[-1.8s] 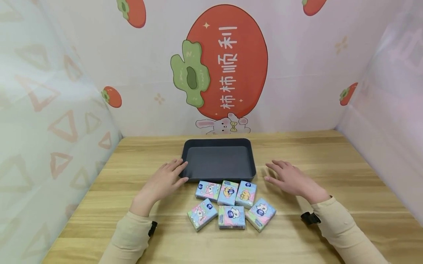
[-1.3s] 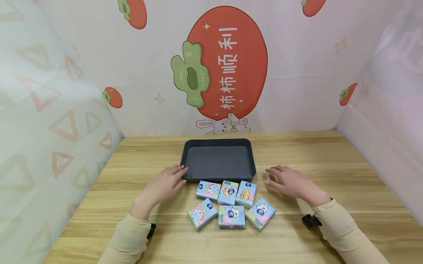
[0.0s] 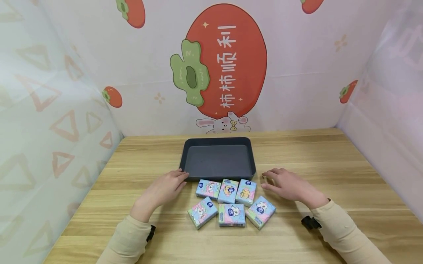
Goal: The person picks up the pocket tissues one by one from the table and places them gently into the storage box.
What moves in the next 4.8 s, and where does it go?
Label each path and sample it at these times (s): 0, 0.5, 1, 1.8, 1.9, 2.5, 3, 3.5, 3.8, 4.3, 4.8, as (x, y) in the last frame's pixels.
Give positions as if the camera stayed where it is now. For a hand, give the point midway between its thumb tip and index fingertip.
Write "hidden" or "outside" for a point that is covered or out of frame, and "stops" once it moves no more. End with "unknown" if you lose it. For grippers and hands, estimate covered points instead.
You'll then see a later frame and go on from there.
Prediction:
blue pocket tissue pack with white bunny: (260, 211) (260, 211) (260, 211) (260, 211) (260, 211) (260, 212) (261, 212) (262, 213) (264, 211) (267, 207) (269, 197)
right hand: (260, 181) (259, 183) (258, 189) (258, 206) (258, 207) (258, 208) (260, 208) (261, 208) (263, 206) (266, 201) (269, 190)

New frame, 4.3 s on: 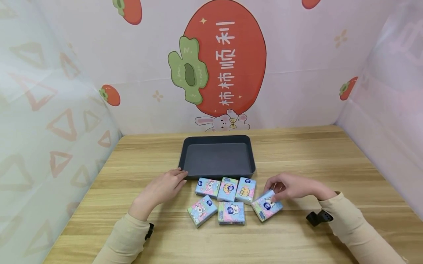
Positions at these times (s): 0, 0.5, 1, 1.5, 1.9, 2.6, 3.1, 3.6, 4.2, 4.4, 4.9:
blue pocket tissue pack with white bunny: (267, 205) (268, 195) (262, 182) (253, 169) (246, 161) (237, 152) (230, 149) (223, 146) (216, 145) (213, 145) (210, 146)
right hand: (266, 199) (269, 188) (264, 177) (257, 164) (249, 157) (240, 148) (233, 145) (226, 142) (218, 141) (216, 142) (212, 143)

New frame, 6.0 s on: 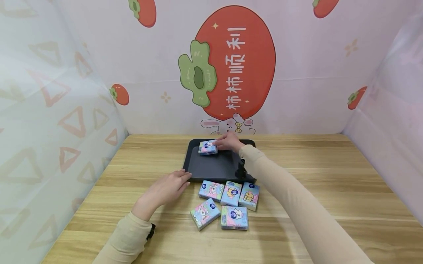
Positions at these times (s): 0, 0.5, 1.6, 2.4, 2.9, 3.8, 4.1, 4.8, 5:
blue pocket tissue pack with white bunny: (208, 147) (205, 148) (201, 150) stops
right hand: (211, 143) (208, 145) (205, 147) (205, 147) (205, 148) (207, 146) (210, 147) (216, 151) (218, 153)

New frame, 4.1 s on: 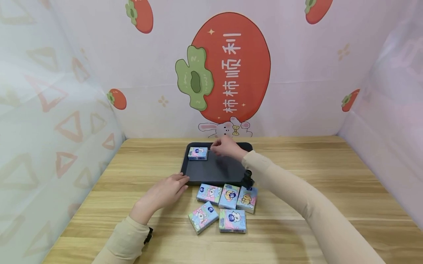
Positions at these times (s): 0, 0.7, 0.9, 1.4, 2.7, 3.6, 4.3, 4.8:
right hand: (208, 150) (213, 154) (215, 156) (223, 161) (241, 178) (248, 188) (248, 196) (247, 198)

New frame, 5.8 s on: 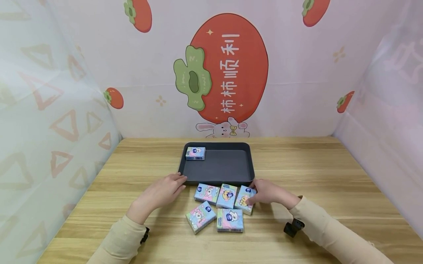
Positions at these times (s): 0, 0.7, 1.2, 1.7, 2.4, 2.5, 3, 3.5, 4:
blue pocket tissue pack with yellow cartoon: (246, 199) (247, 199) (250, 199) (253, 198) (258, 197) (259, 197) (260, 193) (258, 185) (253, 179)
right hand: (246, 198) (247, 198) (251, 198) (253, 193) (256, 192) (257, 192) (259, 188) (259, 181) (255, 174)

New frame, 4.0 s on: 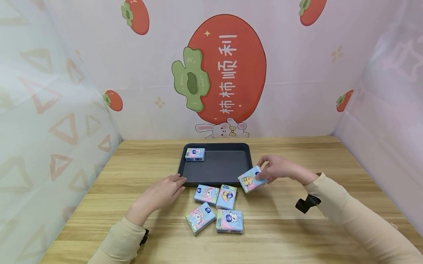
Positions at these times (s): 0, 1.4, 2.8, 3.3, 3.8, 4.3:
blue pocket tissue pack with yellow cartoon: (252, 179) (237, 162) (224, 154) (222, 153) (220, 151) (218, 151)
right hand: (254, 175) (239, 158) (226, 151) (223, 152) (221, 150) (218, 151)

